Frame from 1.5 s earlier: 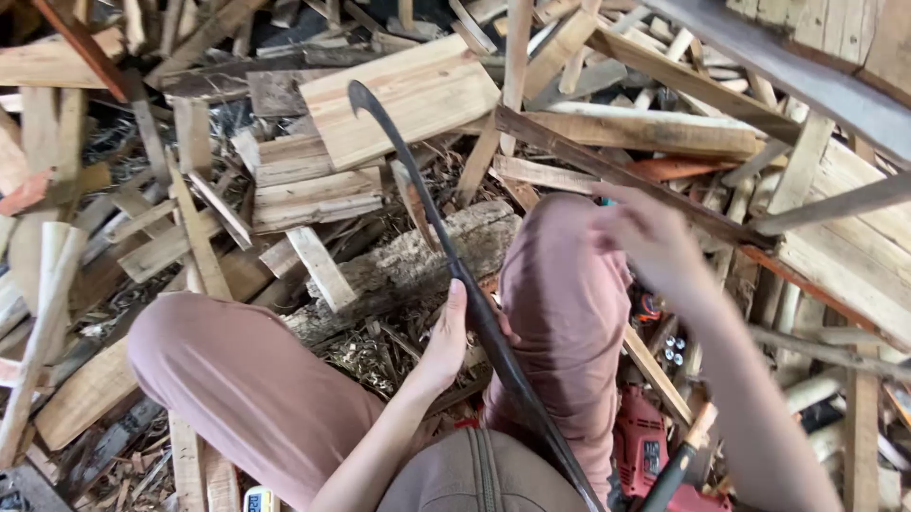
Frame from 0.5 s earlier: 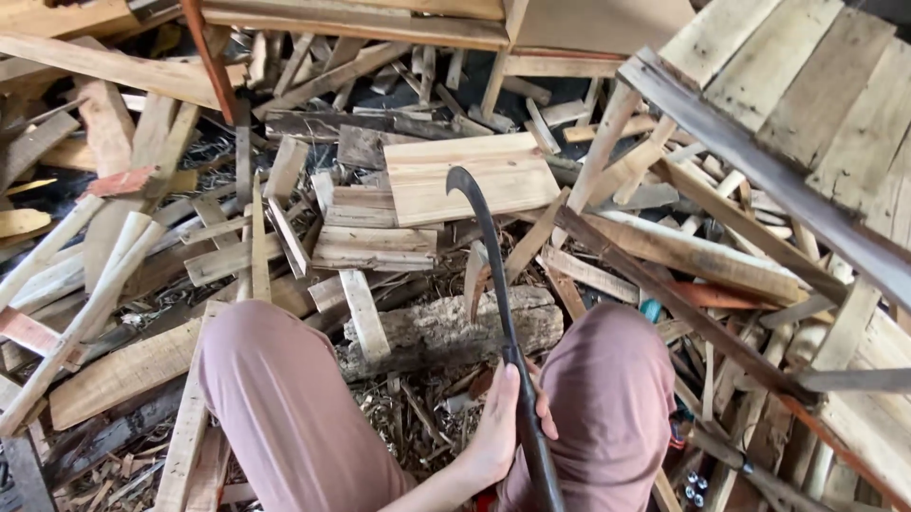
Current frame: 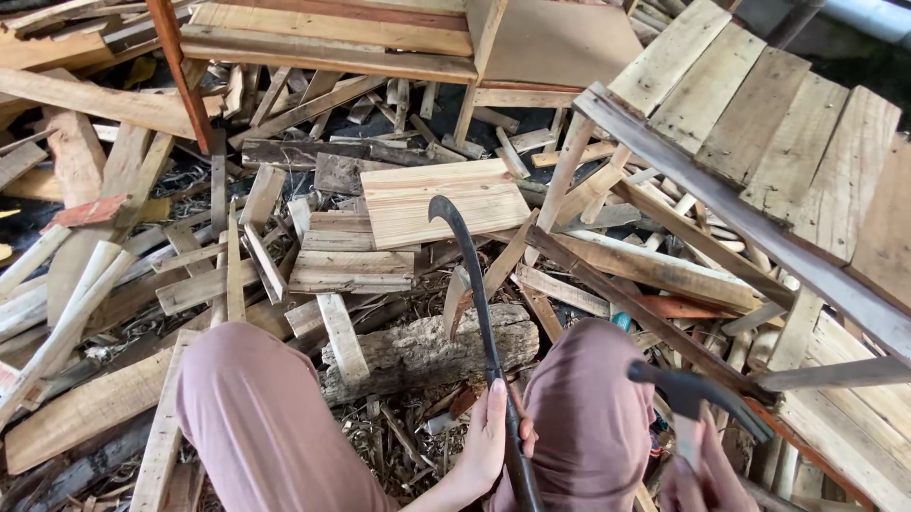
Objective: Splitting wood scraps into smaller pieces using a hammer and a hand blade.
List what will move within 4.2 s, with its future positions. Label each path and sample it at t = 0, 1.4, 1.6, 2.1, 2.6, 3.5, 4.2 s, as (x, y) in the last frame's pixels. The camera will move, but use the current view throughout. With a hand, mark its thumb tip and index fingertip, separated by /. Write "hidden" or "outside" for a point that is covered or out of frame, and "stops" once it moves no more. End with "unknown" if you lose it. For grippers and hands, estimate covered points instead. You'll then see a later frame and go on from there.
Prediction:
claw hammer: (689, 434) (563, 326) (577, 322) (560, 315) (561, 323) (658, 333) (540, 345)
left hand: (494, 384)/(520, 410) (496, 380)/(521, 407) (508, 378)/(529, 407) (504, 382)/(528, 411) (499, 384)/(522, 418) (508, 386)/(528, 410) (526, 426)/(521, 406)
right hand: (677, 461)/(704, 403) (567, 323)/(548, 301) (583, 335)/(563, 294) (579, 343)/(545, 291) (578, 346)/(546, 295) (672, 319)/(691, 296) (552, 383)/(539, 392)

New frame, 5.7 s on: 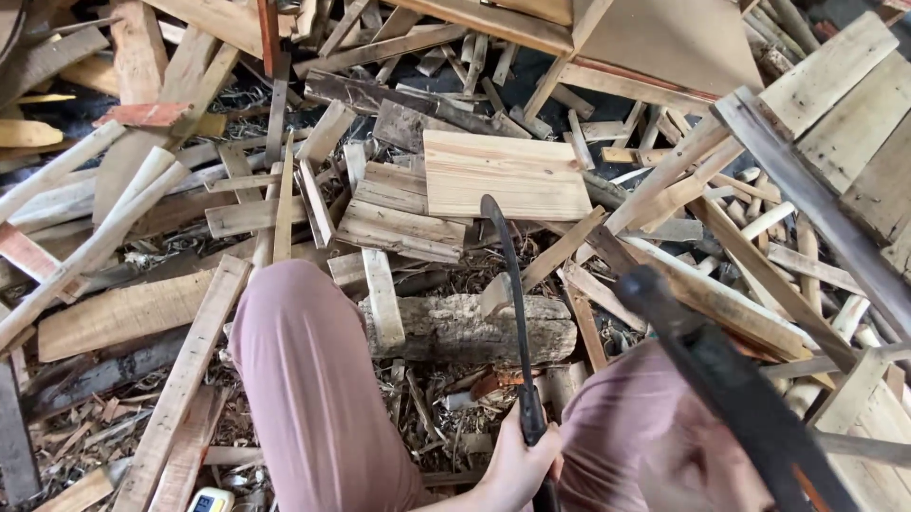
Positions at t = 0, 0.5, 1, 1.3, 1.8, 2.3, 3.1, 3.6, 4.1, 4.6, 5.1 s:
long-handled hooked blade: (528, 394) (536, 394) (539, 388) (530, 388) (533, 381) (535, 377) (537, 384) (538, 388) (546, 402) (541, 385) (538, 400)
claw hammer: (712, 420) (720, 417) (691, 407) (704, 397) (685, 356) (633, 341) (689, 347) (693, 340) (639, 329) (623, 345) (732, 402)
small reddish-brown wood slat: (495, 296) (502, 300) (506, 294) (499, 296) (503, 292) (510, 286) (509, 292) (510, 294) (515, 305) (515, 290) (508, 300)
left hand: (564, 432)/(552, 430) (560, 434)/(558, 424) (565, 425)/(562, 417) (554, 421)/(549, 406) (559, 415)/(558, 410) (560, 410)/(557, 407) (568, 413)/(561, 416) (567, 415)/(558, 418) (576, 426)/(565, 428) (565, 429)/(555, 434) (571, 431)/(562, 437)
right hand: (673, 409)/(660, 409) (701, 401)/(711, 409) (692, 410)/(697, 411) (681, 394)/(691, 381) (673, 362)/(695, 340) (631, 360)/(628, 349) (666, 365)/(696, 335) (681, 353)/(693, 322) (654, 353)/(652, 314) (627, 376)/(618, 340) (700, 399)/(734, 386)

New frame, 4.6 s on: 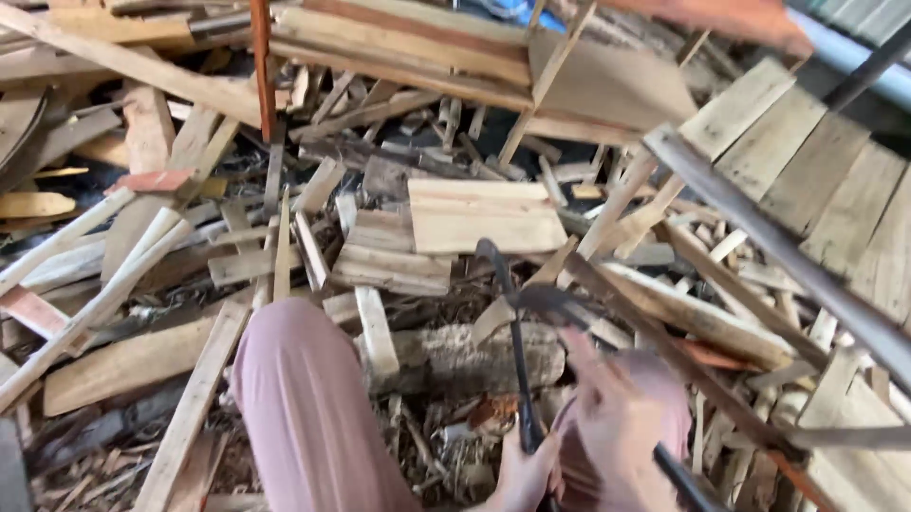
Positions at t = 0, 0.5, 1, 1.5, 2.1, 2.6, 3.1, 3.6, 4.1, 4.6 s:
long-handled hooked blade: (525, 407) (524, 422) (526, 431) (525, 427) (525, 429) (527, 431) (515, 418) (512, 416) (504, 431) (499, 426)
claw hammer: (582, 353) (667, 385) (706, 381) (662, 348) (683, 319) (615, 410) (589, 415) (602, 426) (556, 436) (568, 414)
small reddish-brown wood slat: (492, 319) (487, 328) (490, 336) (488, 333) (490, 333) (492, 332) (484, 323) (481, 322) (475, 334) (469, 329)
left hand: (552, 448)/(543, 453) (557, 449)/(549, 456) (560, 453)/(551, 465) (557, 453)/(546, 461) (555, 454)/(546, 463) (555, 460)/(545, 459) (543, 458)/(535, 461) (542, 454)/(538, 460) (534, 451)/(532, 459) (530, 447)/(526, 452)
right hand: (591, 381)/(576, 347) (644, 388)/(661, 368) (685, 379)/(704, 366) (648, 350)/(654, 329) (662, 337)/(689, 302) (623, 435)/(622, 404) (597, 431)/(586, 410) (597, 438)/(595, 414) (569, 441)/(554, 419) (576, 425)/(572, 386)

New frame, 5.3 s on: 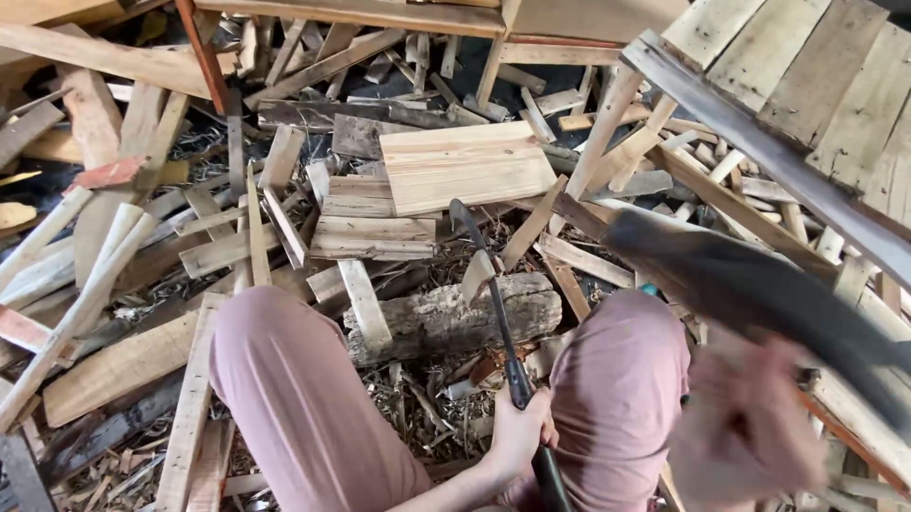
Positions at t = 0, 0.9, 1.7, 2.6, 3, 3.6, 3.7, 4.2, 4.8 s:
long-handled hooked blade: (514, 368) (535, 376) (524, 372) (515, 374) (515, 378) (521, 392) (520, 402) (526, 402) (528, 400)
claw hammer: (733, 348) (567, 418) (737, 357) (559, 268) (570, 258) (576, 274) (548, 288) (559, 290) (623, 255)
small reddish-brown wood slat: (477, 276) (500, 295) (485, 278) (475, 284) (477, 287) (482, 303) (479, 311) (487, 311) (489, 306)
left hand: (546, 393)/(539, 398) (563, 409)/(560, 396) (556, 398)/(548, 408) (550, 406)/(541, 410) (543, 410)/(539, 409) (550, 428)/(541, 431) (552, 431)/(540, 435) (557, 429)/(558, 431) (558, 429)/(561, 426)
right hand: (720, 368)/(766, 317) (539, 393)/(521, 350) (702, 362)/(698, 364) (574, 279)/(557, 245) (587, 269)/(575, 256) (582, 280)/(589, 252) (545, 297)/(541, 264) (569, 298)/(560, 271) (623, 259)/(637, 234)

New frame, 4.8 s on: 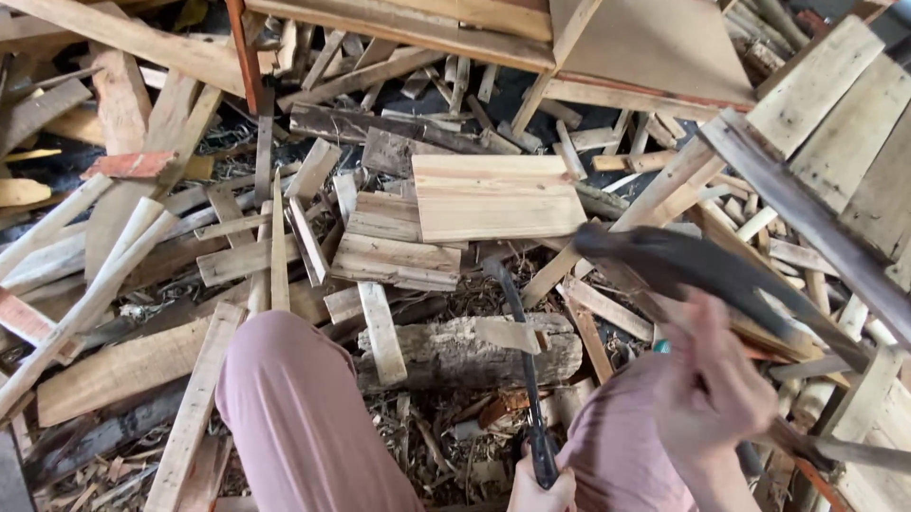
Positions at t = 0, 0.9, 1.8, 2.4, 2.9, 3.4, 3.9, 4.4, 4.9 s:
long-handled hooked blade: (539, 438) (535, 397) (313, 147) (395, 359) (409, 335) (380, 308) (402, 305) (416, 296) (414, 309)
claw hammer: (683, 320) (755, 427) (765, 495) (563, 430) (542, 433) (540, 427) (561, 425) (593, 345) (550, 358)
small reddish-brown wood slat: (507, 334) (503, 299) (346, 0) (479, 294) (491, 282) (457, 261) (500, 296) (505, 293) (498, 300)
left hand: (569, 474)/(572, 470) (570, 433)/(563, 438) (359, 72)/(332, 78) (390, 404)/(380, 389) (421, 361)/(405, 359) (387, 336)/(375, 339) (384, 319)/(375, 315) (397, 303)/(387, 292) (389, 313)/(384, 309)
right hand: (678, 321)/(708, 305) (747, 451)/(777, 421) outside/(764, 480) (560, 443)/(553, 424) (544, 443)/(533, 442) (540, 443)/(531, 431) (557, 450)/(551, 425) (592, 388)/(601, 344) (564, 392)/(553, 347)

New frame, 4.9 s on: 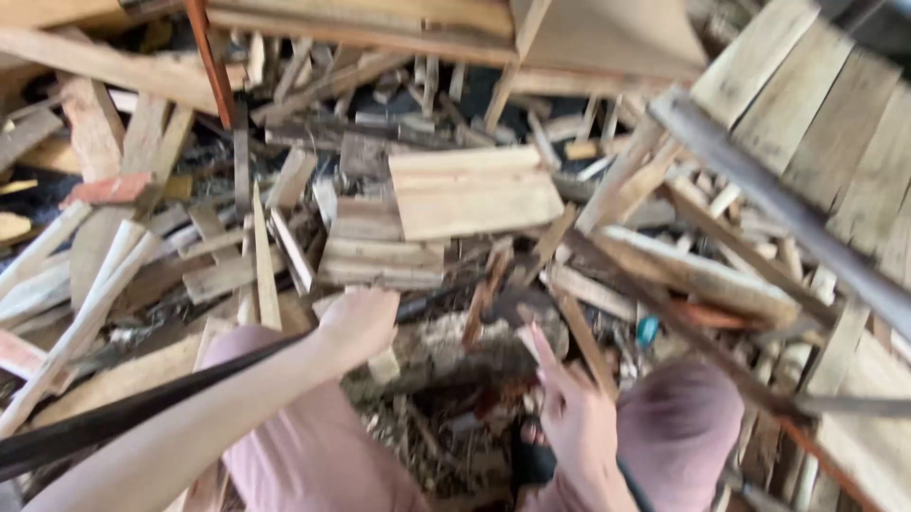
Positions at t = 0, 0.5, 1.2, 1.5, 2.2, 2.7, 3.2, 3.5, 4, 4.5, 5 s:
long-handled hooked blade: (403, 309) (422, 321) (415, 333) (412, 342) (392, 330) (383, 321) (380, 334) (388, 331) (403, 333) (413, 310) (398, 307)
claw hammer: (538, 346) (558, 342) (619, 359) (525, 381) (578, 351) (569, 345) (564, 348) (709, 375) (648, 367) (624, 346) (581, 349)
small reddish-brown wood slat: (485, 293) (490, 313) (500, 319) (496, 314) (487, 305) (479, 299) (483, 314) (491, 312) (493, 332) (494, 314) (495, 297)
left hand: (379, 315)/(373, 311) (388, 320)/(389, 314) (382, 327)/(388, 315) (380, 337)/(386, 317) (361, 337)/(365, 322) (355, 336)/(358, 320) (356, 348)/(360, 328) (370, 348)/(366, 317) (373, 320)/(371, 320) (372, 316)/(372, 317) (368, 315)/(366, 313)
right hand: (555, 377)/(540, 335) (572, 386)/(560, 333) (616, 400)/(611, 368) (546, 403)/(528, 366) (585, 395)/(592, 345) (571, 386)/(575, 341) (574, 402)/(569, 370) (685, 428)/(722, 373) (639, 415)/(646, 399) (613, 405)/(620, 396) (589, 388)/(585, 382)

